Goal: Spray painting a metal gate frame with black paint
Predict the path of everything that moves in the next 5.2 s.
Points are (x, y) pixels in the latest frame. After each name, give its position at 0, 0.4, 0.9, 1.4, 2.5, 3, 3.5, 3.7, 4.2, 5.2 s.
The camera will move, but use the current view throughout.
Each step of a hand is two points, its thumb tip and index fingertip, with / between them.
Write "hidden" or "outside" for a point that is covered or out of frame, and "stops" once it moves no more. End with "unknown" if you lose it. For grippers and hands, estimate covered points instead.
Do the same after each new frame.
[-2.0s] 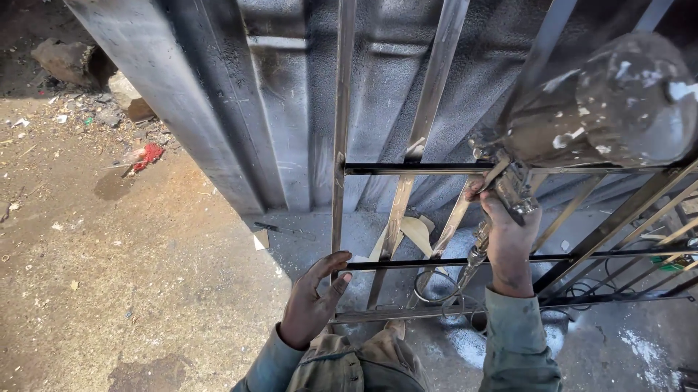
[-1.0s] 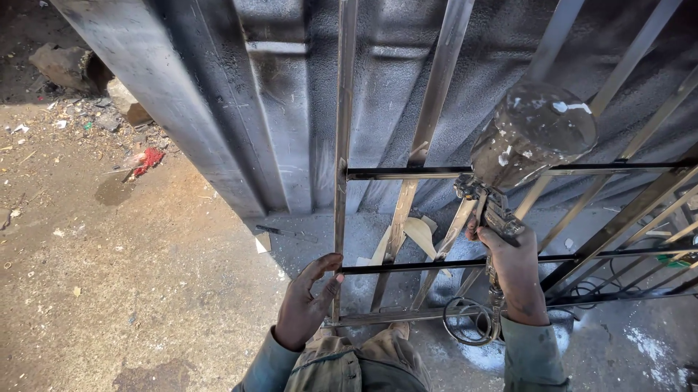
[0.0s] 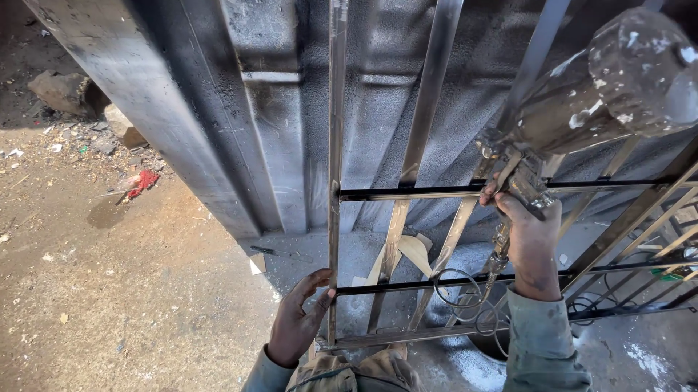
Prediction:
paint spray gun with cup and air hose: (551, 131) (506, 175) (577, 128) (513, 186) (583, 82) (496, 167) (586, 29) (586, 31) (500, 161) (514, 214)
right hand: (496, 194)/(493, 184) (486, 237)/(479, 235) (521, 181)/(522, 165) (479, 245)/(473, 238) (515, 151)/(515, 144) (483, 225)/(477, 219) (525, 109)/(526, 88) (518, 118)/(520, 96) (482, 221)/(479, 215) (474, 267)/(472, 259)

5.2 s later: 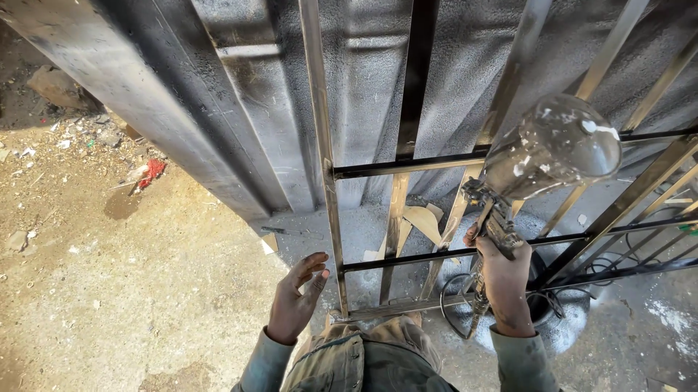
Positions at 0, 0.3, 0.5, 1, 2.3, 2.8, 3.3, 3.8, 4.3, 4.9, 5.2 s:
paint spray gun with cup and air hose: (518, 180) (464, 198) (439, 178) (468, 25) (425, 75) (407, 131) (407, 139) (435, 104) (381, 208) (406, 55) outside
left hand: (327, 275)/(327, 257) (338, 269)/(336, 249) (335, 270)/(333, 250) (313, 289)/(309, 271) (392, 332)/(376, 317) (391, 335)/(373, 320) (381, 306)/(371, 289) (292, 297)/(291, 280) (273, 287)/(277, 269) (252, 291)/(256, 272) (246, 293)/(250, 274)
right hand: (476, 238)/(473, 230) (437, 254)/(431, 250) (413, 239)/(408, 236) (433, 113)/(423, 93) (425, 147)/(421, 147) (416, 198)/(413, 201) (407, 201)/(402, 204) (389, 181)/(387, 178) (372, 267)/(363, 269) (369, 142)/(423, 99) (369, 100)/(366, 71)

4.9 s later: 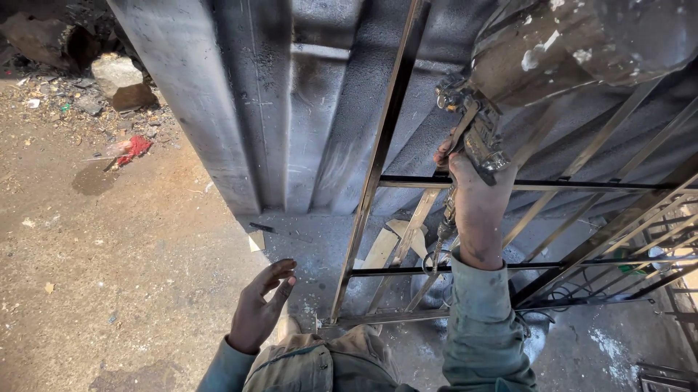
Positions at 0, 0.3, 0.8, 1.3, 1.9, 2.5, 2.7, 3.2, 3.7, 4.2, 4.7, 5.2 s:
paint spray gun with cup and air hose: (507, 87) (541, 45) (502, 97) (529, 87) (426, 223) (389, 258) (402, 253) (401, 265) (393, 279) (424, 281) (483, 269) (470, 274)
left hand: (294, 281)/(295, 264) (286, 283)/(287, 265) (287, 282)/(289, 267) (286, 283)/(287, 266) (290, 279)/(291, 262) (296, 284)/(297, 268) (299, 284)/(299, 268) (296, 289)/(298, 272) (303, 290)/(303, 274) (293, 291)/(293, 275) (292, 292)/(293, 276) (298, 293)/(299, 278)
right hand: (453, 155)/(510, 126) (476, 120)/(483, 95) (453, 172)/(449, 155) (465, 156)/(465, 138) (400, 265)/(404, 249) (381, 308)/(383, 291) (385, 298)/(390, 282) (383, 306)/(387, 294) (384, 330)/(381, 317) (401, 325)/(401, 317) (441, 292)/(458, 293) (435, 307)/(436, 298)

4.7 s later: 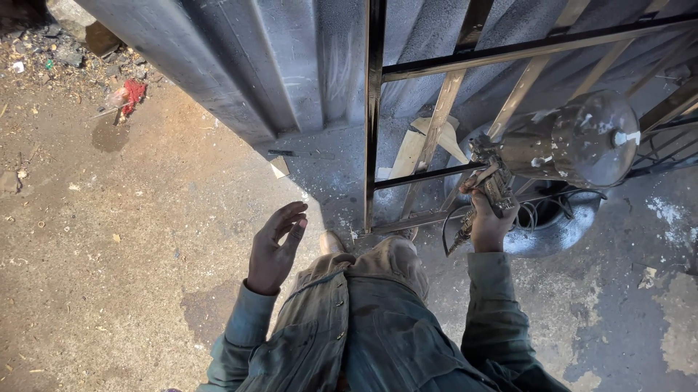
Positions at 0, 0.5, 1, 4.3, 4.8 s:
paint spray gun with cup and air hose: (523, 158) (507, 168) (504, 171) hidden hidden
left hand: (305, 220)/(303, 203) (312, 219)/(312, 203) (345, 225)/(344, 207) outside outside
right hand: (473, 191)/(493, 189) (466, 209)/(467, 199) (465, 213)/(462, 206) unknown

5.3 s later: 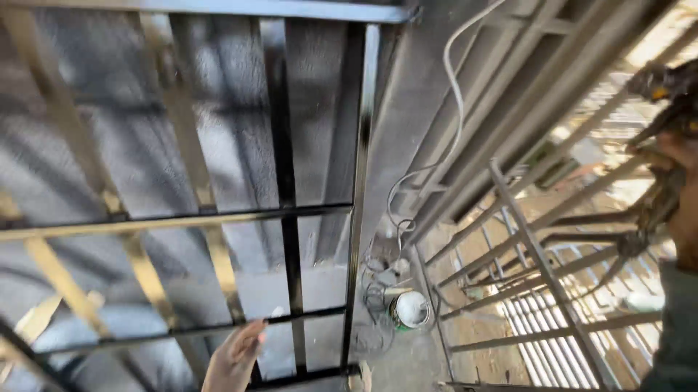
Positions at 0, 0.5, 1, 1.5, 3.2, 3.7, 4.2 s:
paint spray gun with cup and air hose: (667, 120) outside outside outside hidden hidden hidden
left hand: (265, 330)/(268, 319) (272, 344)/(274, 330) (281, 350)/(274, 335) (259, 368)/(253, 357) (347, 263)/(331, 228) (181, 99)/(159, 117) (323, 129)/(304, 126)
right hand: (652, 122)/(652, 123) (548, 12)/outside outside outside unknown

